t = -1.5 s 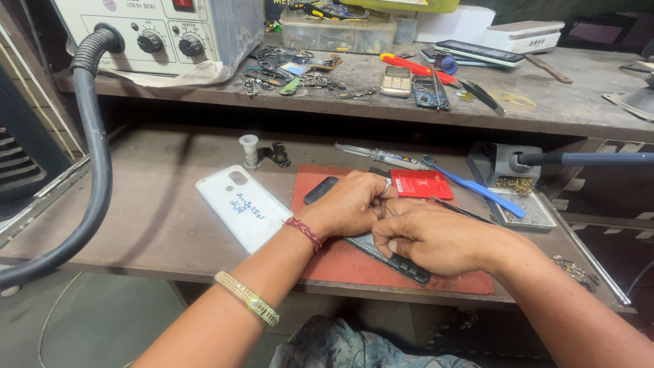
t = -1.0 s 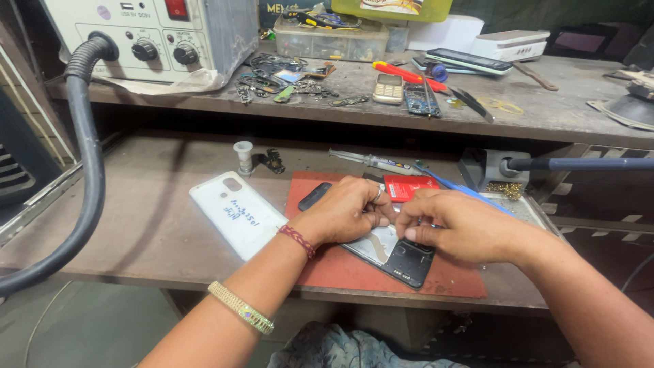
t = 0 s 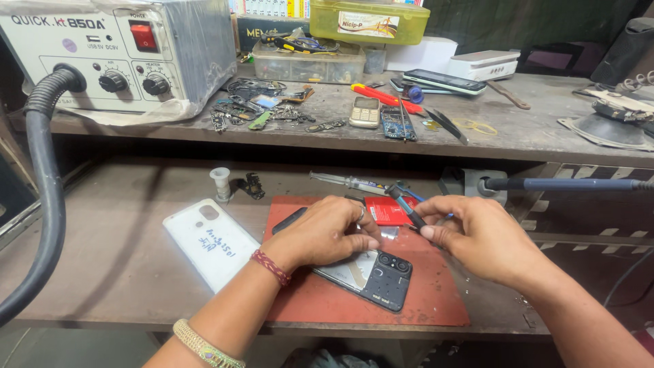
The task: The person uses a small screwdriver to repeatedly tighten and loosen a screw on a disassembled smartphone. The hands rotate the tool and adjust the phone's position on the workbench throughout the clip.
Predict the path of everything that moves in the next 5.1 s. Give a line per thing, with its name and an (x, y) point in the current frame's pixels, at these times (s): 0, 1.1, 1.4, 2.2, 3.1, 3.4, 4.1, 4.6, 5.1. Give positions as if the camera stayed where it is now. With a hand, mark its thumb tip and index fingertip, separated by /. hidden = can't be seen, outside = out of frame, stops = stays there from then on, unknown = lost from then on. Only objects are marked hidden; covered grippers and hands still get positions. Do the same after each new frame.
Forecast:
small black and teal screwdriver: (412, 214) (424, 221) (427, 221) (432, 237) (430, 226) (425, 230) (432, 224) (428, 232) (430, 224)
right hand: (422, 233)/(420, 219) (417, 229)/(421, 218) (422, 235)/(422, 219) (431, 246)/(418, 236) (422, 245)/(411, 242) (420, 247)/(406, 239) (425, 244)/(414, 241) (422, 256)/(424, 252) (427, 238)/(413, 241)

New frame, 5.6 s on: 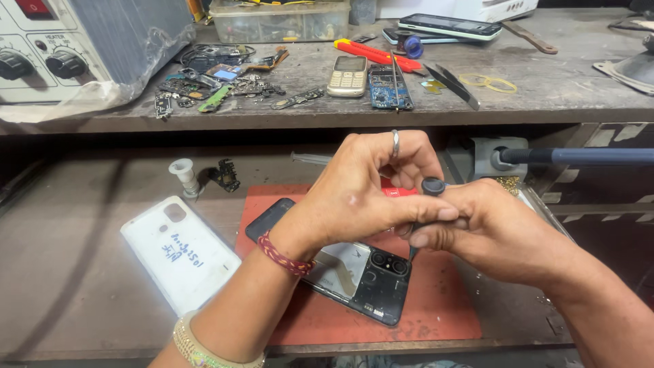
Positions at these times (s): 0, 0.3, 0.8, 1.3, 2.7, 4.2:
small black and teal screwdriver: (421, 223) (423, 224) (421, 225) (418, 221) (419, 227) (410, 213)
left hand: (451, 213)/(433, 186) (441, 212)/(468, 186) (441, 228)/(434, 195) (426, 212)/(451, 184) (436, 236)/(445, 198) (435, 213)/(430, 189)
right hand: (421, 244)/(418, 240) (420, 238)/(407, 230) (415, 252)/(418, 239) (420, 235)/(406, 237) (422, 243)/(418, 247) (416, 240)/(418, 244)

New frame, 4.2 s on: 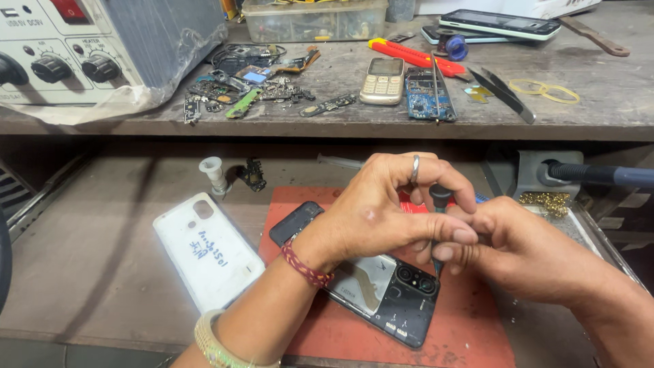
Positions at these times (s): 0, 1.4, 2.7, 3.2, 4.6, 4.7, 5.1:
small black and teal screwdriver: (438, 233) (449, 240) (447, 238) (455, 244) (454, 236) (456, 241) (461, 240)
left hand: (469, 240)/(464, 212) (466, 237)/(484, 201) (471, 247)/(461, 203) (463, 245)/(491, 218) (478, 250)/(486, 203) (484, 259)/(487, 201) (427, 223)/(436, 190)
right hand: (443, 261)/(444, 264) (452, 259)/(444, 247) (456, 272)/(476, 259) (461, 262)/(476, 255) (451, 266)/(472, 271) (459, 256)/(457, 267) (459, 267)/(441, 256)

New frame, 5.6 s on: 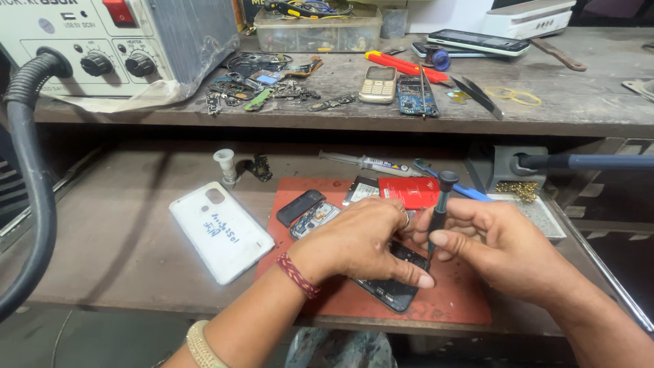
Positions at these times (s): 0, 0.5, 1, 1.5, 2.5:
small black and teal screwdriver: (438, 218) (441, 234) (438, 227) (439, 237) (449, 238)
left hand: (424, 290)/(401, 249) (412, 305)/(415, 272) (417, 299)/(414, 264) (417, 299)/(415, 269) (416, 299)/(417, 273)
right hand: (432, 240)/(416, 233) (436, 260)/(422, 251) (437, 250)/(425, 226) (433, 255)/(424, 233) (442, 256)/(429, 247)

